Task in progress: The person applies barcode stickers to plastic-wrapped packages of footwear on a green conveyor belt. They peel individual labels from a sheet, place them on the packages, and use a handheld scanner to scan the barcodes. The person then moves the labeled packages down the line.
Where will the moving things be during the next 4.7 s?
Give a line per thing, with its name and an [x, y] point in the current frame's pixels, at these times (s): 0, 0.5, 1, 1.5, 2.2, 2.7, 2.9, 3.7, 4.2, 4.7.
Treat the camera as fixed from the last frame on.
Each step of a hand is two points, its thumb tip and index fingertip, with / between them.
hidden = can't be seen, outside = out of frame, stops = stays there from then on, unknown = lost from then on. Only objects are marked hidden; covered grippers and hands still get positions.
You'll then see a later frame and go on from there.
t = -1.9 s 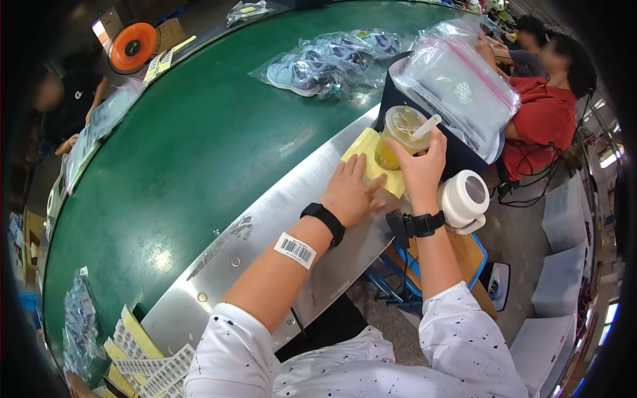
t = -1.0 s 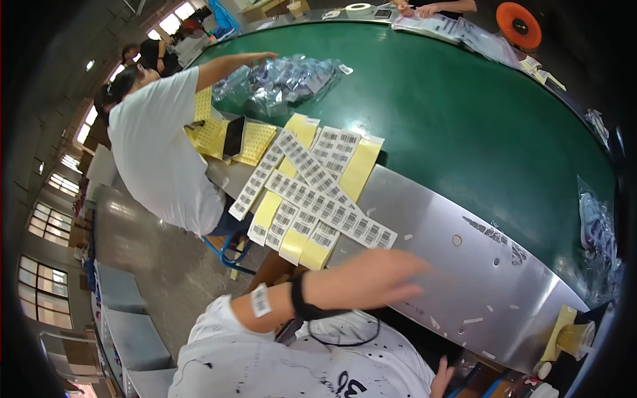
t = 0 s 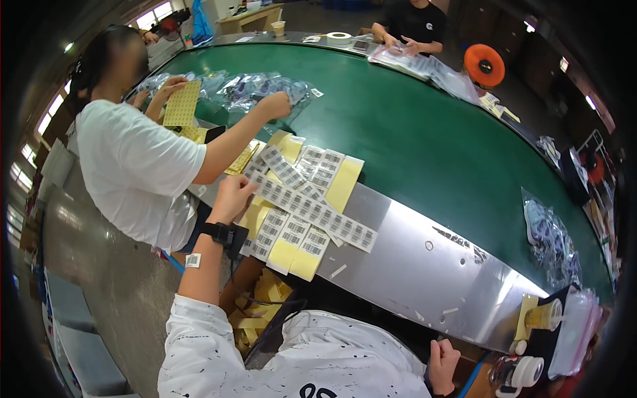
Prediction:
strip of barcode labels: [313, 212] [520, 302] [453, 276] [439, 274] [451, 269] [453, 280] [447, 275] [453, 276] stops
bagged pair of blue shoes: [542, 225] [542, 225] [542, 225] [542, 225] [542, 225] [535, 208] [521, 200] [473, 164] [450, 139] [450, 139]
white barcode sticker: hidden hidden hidden [482, 208] [485, 215] [537, 193] [550, 187] [513, 146] [515, 155] [498, 152]
left hand: [255, 185]/[248, 190] [415, 219]/[421, 202] [466, 233]/[470, 226] [454, 233]/[458, 227] [446, 235]/[449, 228] [447, 239]/[449, 236] [451, 239]/[450, 238] [448, 242]/[450, 239] stops
right hand: [434, 342]/[436, 353] [463, 273]/[460, 267] [471, 248]/[464, 255] [468, 236]/[469, 228] [467, 240]/[470, 238] [544, 220]/[557, 213] [521, 218]/[540, 212] [480, 165]/[495, 162] [501, 169]/[500, 172] [482, 163]/[479, 165]

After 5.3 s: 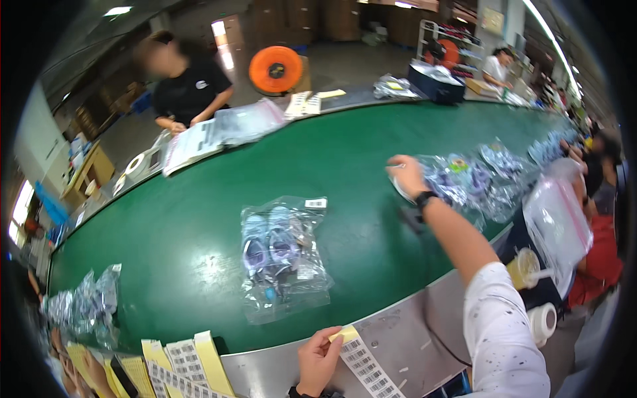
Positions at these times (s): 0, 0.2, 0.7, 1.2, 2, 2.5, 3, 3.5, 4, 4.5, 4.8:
strip of barcode labels: [366, 365] [369, 357] [365, 365] [362, 374] [374, 361] [378, 360] [377, 361] [378, 361] [364, 348] [373, 359] [381, 376]
bagged pair of blue shoes: [438, 184] [441, 192] [319, 254] [319, 254] [319, 254] [315, 243] [305, 248] [309, 245] [274, 262] stops
bagged blue shoes with green tag: [473, 181] [473, 181] [473, 181] [473, 181] [473, 181] [473, 181] [473, 181] [473, 181] [449, 193] [334, 246] [334, 255]
white barcode sticker: hidden hidden hidden [326, 348] [364, 211] [364, 173] [351, 182] [347, 194] [302, 201] stops
left hand: [340, 339]/[340, 329] [351, 334]/[344, 316] [328, 335]/[320, 316] [335, 335]/[337, 324] [348, 337]/[334, 313] [352, 339]/[338, 314] [347, 337]/[332, 314] [348, 338]/[332, 315] [346, 339]/[333, 316] [347, 336]/[343, 319] [355, 341]/[353, 328]
right hand: [391, 168]/[391, 163] [453, 185]/[456, 175] [349, 257]/[348, 232] [358, 329]/[354, 322] [371, 215]/[377, 201] [359, 189]/[372, 171] [353, 179]/[356, 179] [346, 193]/[347, 190] [459, 192]/[464, 180] [354, 249]/[353, 232] [370, 336]/[368, 327]

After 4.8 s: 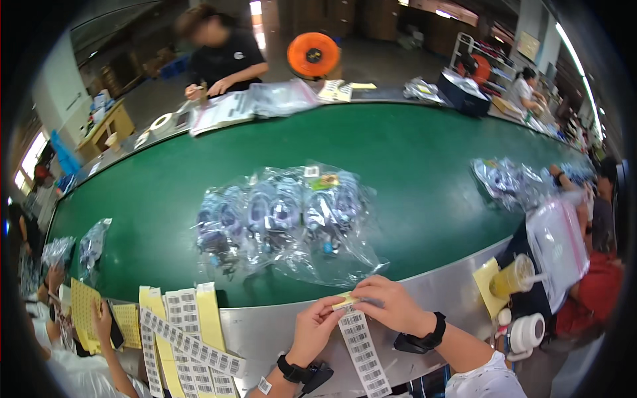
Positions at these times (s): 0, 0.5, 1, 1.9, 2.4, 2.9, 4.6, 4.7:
strip of barcode labels: [363, 350] [375, 348] [368, 349] [367, 351] [359, 340] [376, 313] [376, 336] [374, 340]
bagged blue shoes with green tag: [500, 182] [500, 182] [500, 182] [500, 182] [477, 171] hidden [347, 215] [347, 215]
white barcode sticker: [350, 306] [364, 305] [383, 181] [355, 194] [332, 194] [332, 194] hidden hidden
left hand: [342, 311]/[342, 299] [349, 315]/[343, 295] [340, 316]/[339, 302] [339, 322]/[339, 306] [348, 317]/[340, 293] [364, 297]/[362, 283] [364, 320]/[359, 299] [363, 316]/[357, 296]
right hand: [358, 307]/[357, 297] [362, 308]/[364, 305] [371, 185]/[382, 190] [353, 196]/[364, 191] [479, 194]/[481, 191] unknown

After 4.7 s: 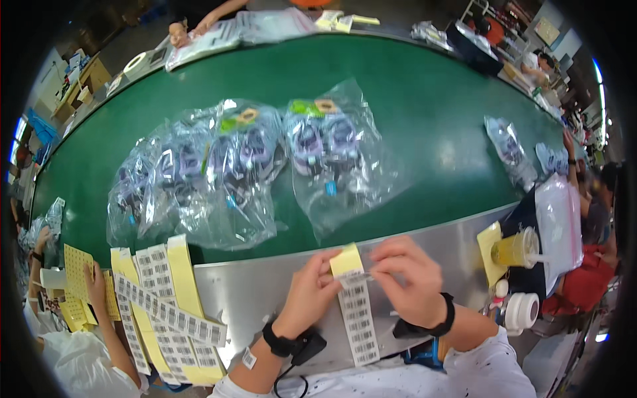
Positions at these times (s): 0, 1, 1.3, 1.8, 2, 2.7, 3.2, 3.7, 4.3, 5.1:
strip of barcode labels: [357, 308] [370, 298] [368, 301] [367, 297] [376, 302] [371, 317] [367, 298] [369, 298] [369, 288] [364, 284]
bagged blue shoes with green tag: [333, 154] [324, 167] [230, 151] stops
bagged blue shoes with green tag: [509, 149] [509, 149] [509, 149] [509, 149] [509, 149] [509, 149] [509, 149] [500, 142] [508, 142] [469, 132]
white barcode sticker: [356, 278] [339, 92] [329, 85] stops
white barcode sticker: hidden hidden hidden hidden hidden [374, 277] [457, 98] [504, 127] hidden hidden
left hand: [347, 280]/[341, 253] [359, 283]/[351, 255] [360, 280]/[351, 250] [356, 269]/[357, 254] [368, 270]/[371, 256] [353, 277]/[354, 264] [347, 269]/[340, 244] [345, 269]/[340, 248] [347, 256]/[345, 236] [361, 258]/[357, 238]
right hand: [379, 262]/[383, 260] [344, 93]/[347, 85] [341, 142]/[330, 107] [338, 208]/[332, 187] [380, 257]/[379, 247] [379, 272]/[381, 266] [450, 136]/[463, 114] [499, 143]/[507, 131] [597, 172]/[599, 170] [489, 134]/[494, 125]

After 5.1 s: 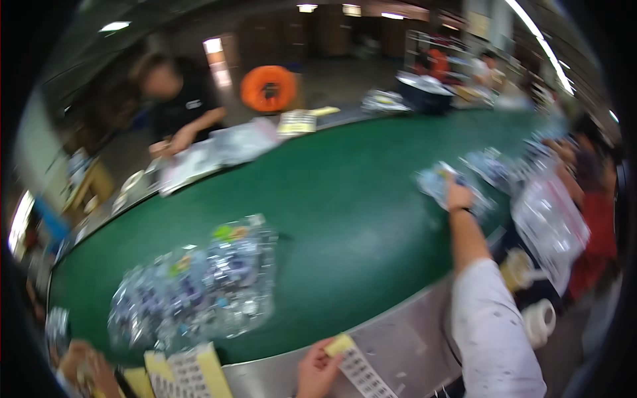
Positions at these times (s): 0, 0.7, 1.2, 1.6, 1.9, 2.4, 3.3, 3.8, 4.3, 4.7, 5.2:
strip of barcode labels: [360, 371] [377, 369] [377, 367] [378, 366] [377, 365] [381, 363] [378, 362] [370, 371] [365, 362] [369, 358] [375, 352]
bagged blue shoes with green tag: [448, 189] [302, 242] [305, 259] [303, 263] [298, 263] [293, 265] [259, 259] [259, 259] hidden hidden hidden
bagged pair of blue shoes: [495, 167] [495, 167] [495, 167] [495, 167] [495, 167] [495, 167] [495, 167] [495, 167] [495, 167] [490, 175] [457, 192]
white barcode sticker: hidden [251, 240] [325, 185] [344, 185] [333, 191] [321, 206] [274, 218] stops
white barcode sticker: hidden hidden hidden hidden hidden hidden hidden [360, 342] [404, 192] [428, 175] [444, 163]
left hand: [353, 350]/[348, 333] [359, 347]/[354, 331] [364, 350]/[358, 333] [364, 352]/[357, 334] [364, 353]/[357, 335] [365, 351]/[358, 333] [362, 337]/[362, 328] [358, 345]/[356, 334] [352, 347]/[341, 327] [355, 347]/[342, 330] [358, 339]/[345, 322]
right hand: [470, 180]/[473, 168] [287, 281]/[271, 238] [315, 203]/[328, 185] [336, 213]/[344, 191] [338, 192]/[339, 190] [323, 208]/[328, 197] [357, 314]/[353, 310] [372, 336]/[371, 333] [410, 226]/[425, 206] [496, 198]/[518, 196] [426, 192]/[442, 169]

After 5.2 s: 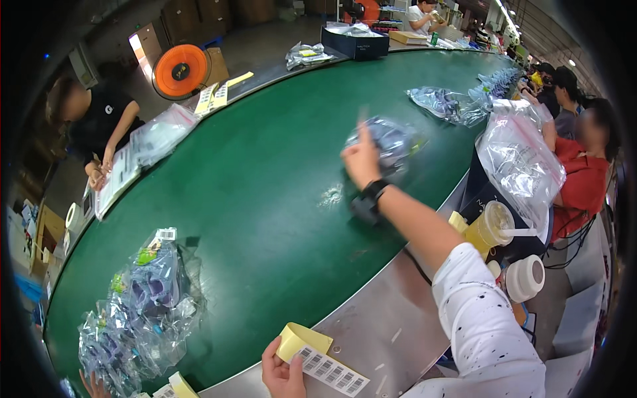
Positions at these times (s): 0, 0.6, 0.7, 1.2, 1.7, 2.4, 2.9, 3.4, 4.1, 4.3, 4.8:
strip of barcode labels: [323, 366] [332, 366] [334, 362] [333, 363] [335, 363] [333, 364] [334, 364] [334, 365] [333, 367] [333, 367] [338, 364]
bagged pair of blue shoes: [386, 145] [206, 295] [206, 295] [206, 295] [203, 296] [199, 301] [199, 301] [197, 305] [190, 306] [190, 306] [177, 313]
white barcode sticker: [363, 114] [234, 173] [224, 184] [252, 178] [221, 201] [227, 202] [201, 255] [208, 246] [204, 253] [205, 253] [188, 253]
left hand: [298, 357]/[278, 338] [314, 351]/[299, 332] [312, 350]/[296, 332] [313, 349]/[299, 331] [318, 351]/[304, 332] [319, 349]/[306, 330] [321, 349]/[309, 331] stops
right hand: [347, 152]/[361, 122] [236, 198]/[246, 170] [216, 210]/[230, 193] [253, 213]/[256, 183] [217, 227]/[231, 200] [231, 211]/[237, 199] [203, 248]/[208, 242] [212, 241]/[217, 239] [208, 250]/[212, 247] [207, 252]/[211, 248] [185, 244]/[179, 231]

